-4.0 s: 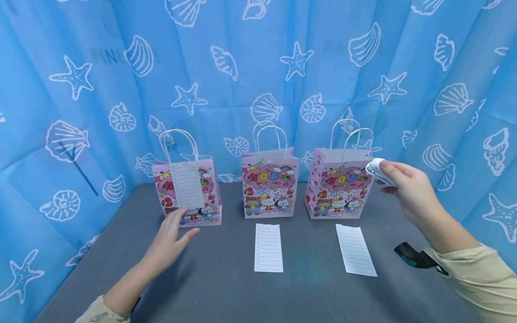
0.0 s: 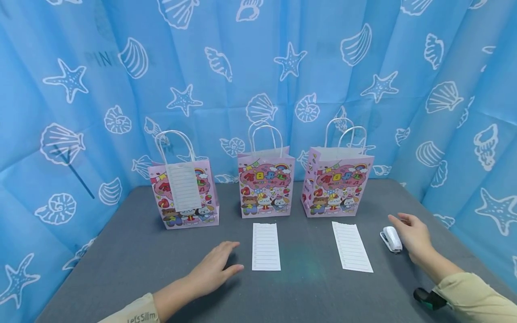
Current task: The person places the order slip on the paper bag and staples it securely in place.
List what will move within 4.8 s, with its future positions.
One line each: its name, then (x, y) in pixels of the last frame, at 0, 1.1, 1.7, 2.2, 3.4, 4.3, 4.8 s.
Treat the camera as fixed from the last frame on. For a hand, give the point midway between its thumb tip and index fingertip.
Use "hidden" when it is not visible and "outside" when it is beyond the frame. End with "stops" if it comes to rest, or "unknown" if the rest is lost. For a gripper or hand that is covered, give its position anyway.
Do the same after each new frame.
left hand: (247, 256) (252, 253) (254, 253) (256, 249) (260, 241) (262, 240) (262, 236)
right hand: (400, 215) (320, 230) (301, 237) (289, 238) (279, 239) (277, 240) (278, 233)

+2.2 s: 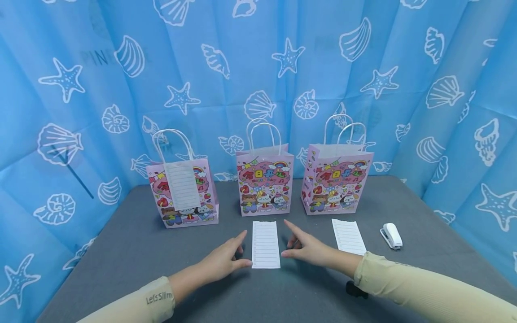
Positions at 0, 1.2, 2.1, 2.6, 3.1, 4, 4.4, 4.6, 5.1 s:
white lined order slip: (266, 244) (265, 245) (265, 244) (265, 244) (264, 222) (268, 212) (269, 206) (270, 202) (269, 183)
left hand: (255, 248) (260, 239) (262, 239) (262, 234) (260, 221) (263, 209) (263, 201) (262, 191) (258, 163)
right hand: (288, 236) (279, 237) (276, 238) (277, 231) (284, 210) (284, 196) (286, 188) (287, 184) (286, 172)

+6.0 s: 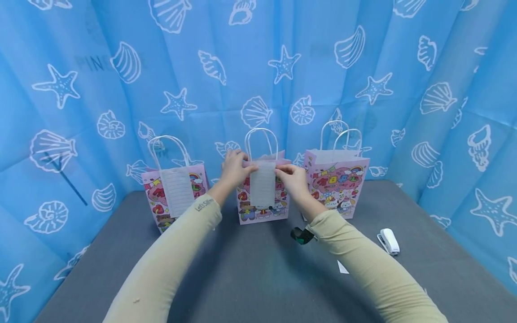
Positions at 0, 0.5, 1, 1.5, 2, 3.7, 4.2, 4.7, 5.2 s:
small white stapler: (389, 241) (389, 241) (389, 241) (389, 241) (389, 241) (389, 241) (387, 240) (384, 234) (379, 227)
right hand: (281, 167) (276, 161) (277, 163) (277, 162) (312, 157) (392, 221) (396, 235) unknown

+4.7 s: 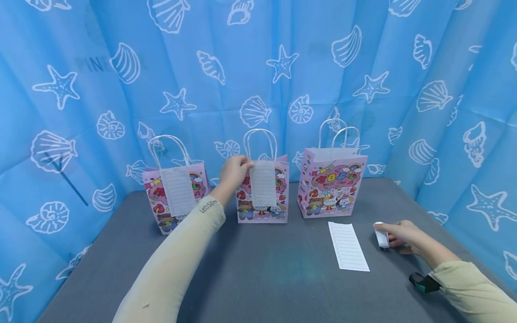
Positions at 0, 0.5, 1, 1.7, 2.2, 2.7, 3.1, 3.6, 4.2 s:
small white stapler: (382, 230) (377, 224) (374, 214) (361, 207) (358, 205) (353, 201) (350, 200) (340, 189) (314, 174)

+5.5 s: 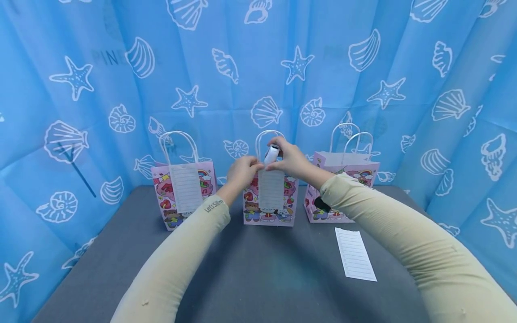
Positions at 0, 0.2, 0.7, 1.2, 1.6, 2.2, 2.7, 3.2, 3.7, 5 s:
small white stapler: (271, 156) (271, 159) (270, 165) (270, 166) (270, 166) (270, 165) (270, 166) (271, 157) (324, 150) (412, 187)
left hand: (266, 168) (267, 167) (268, 167) (268, 168) (269, 168) (267, 169) (267, 169) (267, 167) (260, 156) (246, 190)
right hand: (272, 157) (271, 161) (271, 169) (271, 169) (271, 169) (272, 170) (271, 170) (272, 159) (324, 147) (408, 182)

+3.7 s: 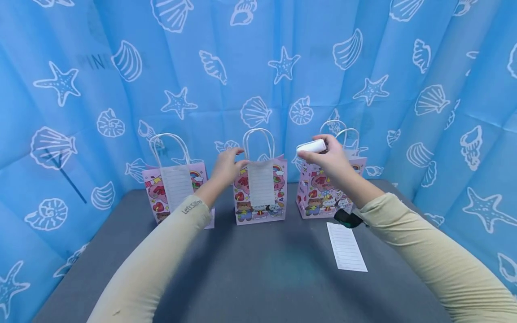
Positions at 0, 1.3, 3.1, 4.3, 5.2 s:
small white stapler: (312, 147) (396, 180) hidden (394, 236) (394, 236)
left hand: (251, 155) (237, 189) (252, 225) (268, 234) (303, 243)
right hand: (312, 144) (393, 175) unknown

